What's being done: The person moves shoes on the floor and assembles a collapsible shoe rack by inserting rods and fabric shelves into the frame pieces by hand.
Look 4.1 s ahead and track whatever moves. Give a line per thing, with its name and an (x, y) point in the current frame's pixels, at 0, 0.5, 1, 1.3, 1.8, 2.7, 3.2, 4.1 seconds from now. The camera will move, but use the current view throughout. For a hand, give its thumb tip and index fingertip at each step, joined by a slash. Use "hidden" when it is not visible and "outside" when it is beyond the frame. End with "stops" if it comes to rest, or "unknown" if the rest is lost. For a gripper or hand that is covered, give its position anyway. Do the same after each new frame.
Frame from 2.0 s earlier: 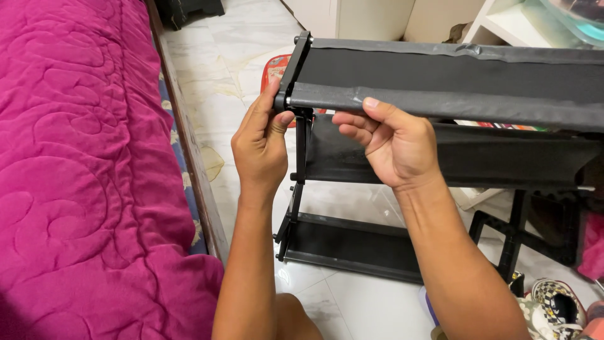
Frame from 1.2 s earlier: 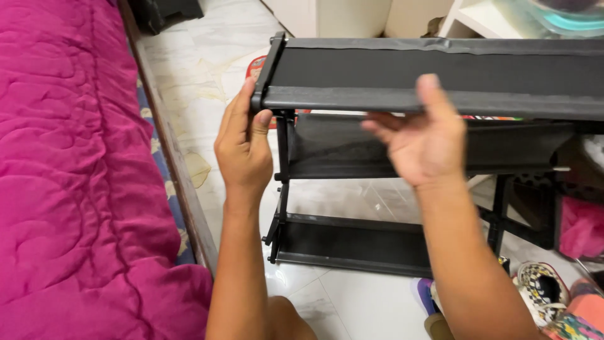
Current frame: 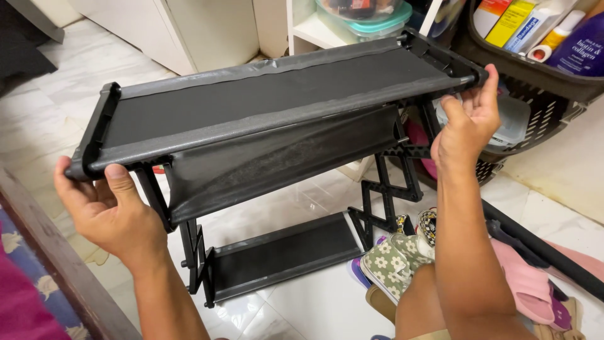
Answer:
black collapsible shoe rack: (285, 161) (278, 165) (278, 165) (279, 164) (280, 163) (279, 171) (277, 178) (282, 188)
left hand: (113, 163)/(63, 155) (98, 201)/(51, 191) (360, 168)/(346, 162) (363, 146)/(366, 141) (366, 149)/(377, 148) (358, 155)/(366, 153) (357, 157)/(363, 156) (363, 163)/(362, 156)
right hand: (444, 100)/(486, 63) (428, 119)/(450, 80) (436, 139)/(434, 123) (436, 141)/(432, 128) (438, 137)/(430, 124) (416, 137)/(420, 131) (411, 138)/(416, 133) (408, 142)/(412, 138)

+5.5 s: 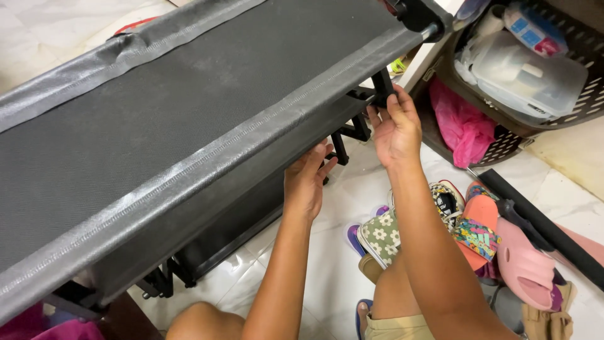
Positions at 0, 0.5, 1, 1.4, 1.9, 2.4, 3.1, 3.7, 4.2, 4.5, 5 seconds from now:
black collapsible shoe rack: (226, 179) (225, 180) (225, 181) (224, 185) (226, 176) (226, 176) (224, 172) (238, 177) (230, 155) (221, 127) (241, 115)
left hand: (320, 147)/(321, 138) (305, 147)/(316, 146) (302, 150)/(314, 148) (308, 155)/(320, 152) (299, 149)/(311, 144) (302, 150)/(314, 147) (307, 145)/(319, 140) (208, 240)/(204, 241) (134, 255)/(135, 258) (127, 228)/(127, 231) (181, 230)/(155, 222)
right hand: (394, 98)/(394, 85) (389, 98)/(381, 82) (389, 98)/(380, 84) (388, 99)/(383, 83) (387, 98)/(379, 83) (387, 98)/(380, 85) (384, 100)/(376, 84) (361, 122)/(359, 104) (341, 125)/(345, 116) (347, 132)/(345, 117) (350, 134)/(369, 116)

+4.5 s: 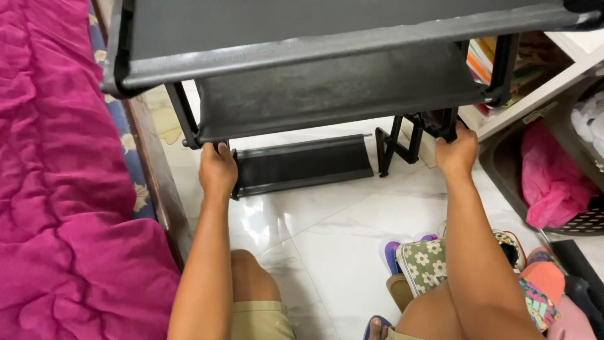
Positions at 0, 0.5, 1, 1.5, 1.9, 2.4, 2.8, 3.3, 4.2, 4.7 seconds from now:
black collapsible shoe rack: (330, 90) (343, 90) (337, 88) (303, 103) (295, 96) (308, 103) (311, 113) (309, 111) (315, 110) (290, 166)
left hand: (223, 145)/(219, 148) (263, 165)/(245, 149) (319, 208)/(313, 197) (329, 205)/(329, 198) (329, 177)/(335, 164) (339, 197)/(341, 192) (339, 198)/(343, 193) (341, 198)/(345, 193) (341, 201)/(347, 195) (348, 199)/(356, 194)
right hand: (441, 138)/(445, 124) (441, 142)/(467, 133) (417, 158)/(426, 144) (397, 178)/(396, 176) (390, 195)/(386, 198) (394, 193)/(395, 186) (392, 191)/(393, 184) (382, 189)/(390, 181) (368, 194)/(373, 191) (378, 197)/(378, 195)

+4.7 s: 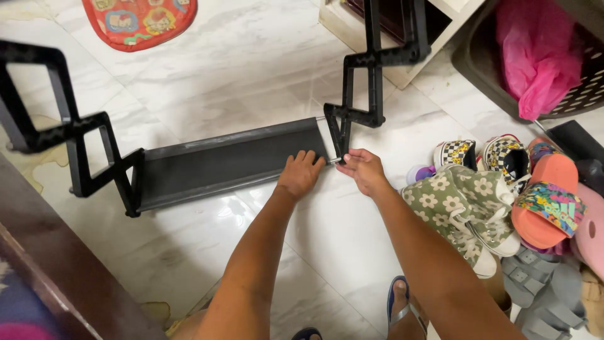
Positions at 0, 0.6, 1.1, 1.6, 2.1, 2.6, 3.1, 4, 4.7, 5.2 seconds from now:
black collapsible shoe rack: (231, 156) (231, 158) (232, 157) (249, 88) (230, 174) (229, 175) (226, 177) (227, 182) (229, 182) (240, 184)
left hand: (313, 171)/(320, 161) (314, 175)/(324, 162) (321, 179)/(326, 168) (306, 139)/(306, 134) (305, 141)/(306, 134) (307, 148)/(310, 138) (305, 145)/(310, 138) (304, 142)/(309, 138) (306, 143)/(312, 138) (246, 161)/(240, 159)
right hand: (347, 156)/(346, 153) (346, 156)/(346, 154) (336, 164)/(341, 157) (334, 182)/(335, 172) (334, 177)/(341, 158) (337, 172)/(343, 158) (335, 177)/(346, 162) (339, 183)/(342, 175) (342, 187)/(338, 158) (334, 189)/(333, 158)

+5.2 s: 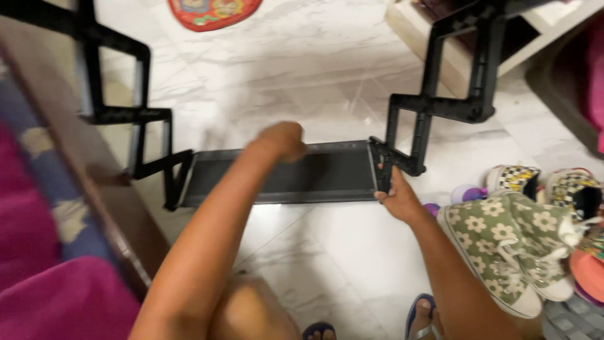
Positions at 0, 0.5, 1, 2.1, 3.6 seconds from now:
black collapsible shoe rack: (283, 170) (272, 165) (278, 154) (275, 161) (274, 163)
left hand: (298, 149)/(292, 146) (137, 113)/(114, 107) (141, 131)/(133, 136) (332, 189)/(338, 179) (333, 186)/(338, 178)
right hand: (376, 194)/(381, 163) (372, 186)/(375, 159) (374, 176)/(380, 146) (377, 170)/(376, 143) (379, 167)/(378, 140)

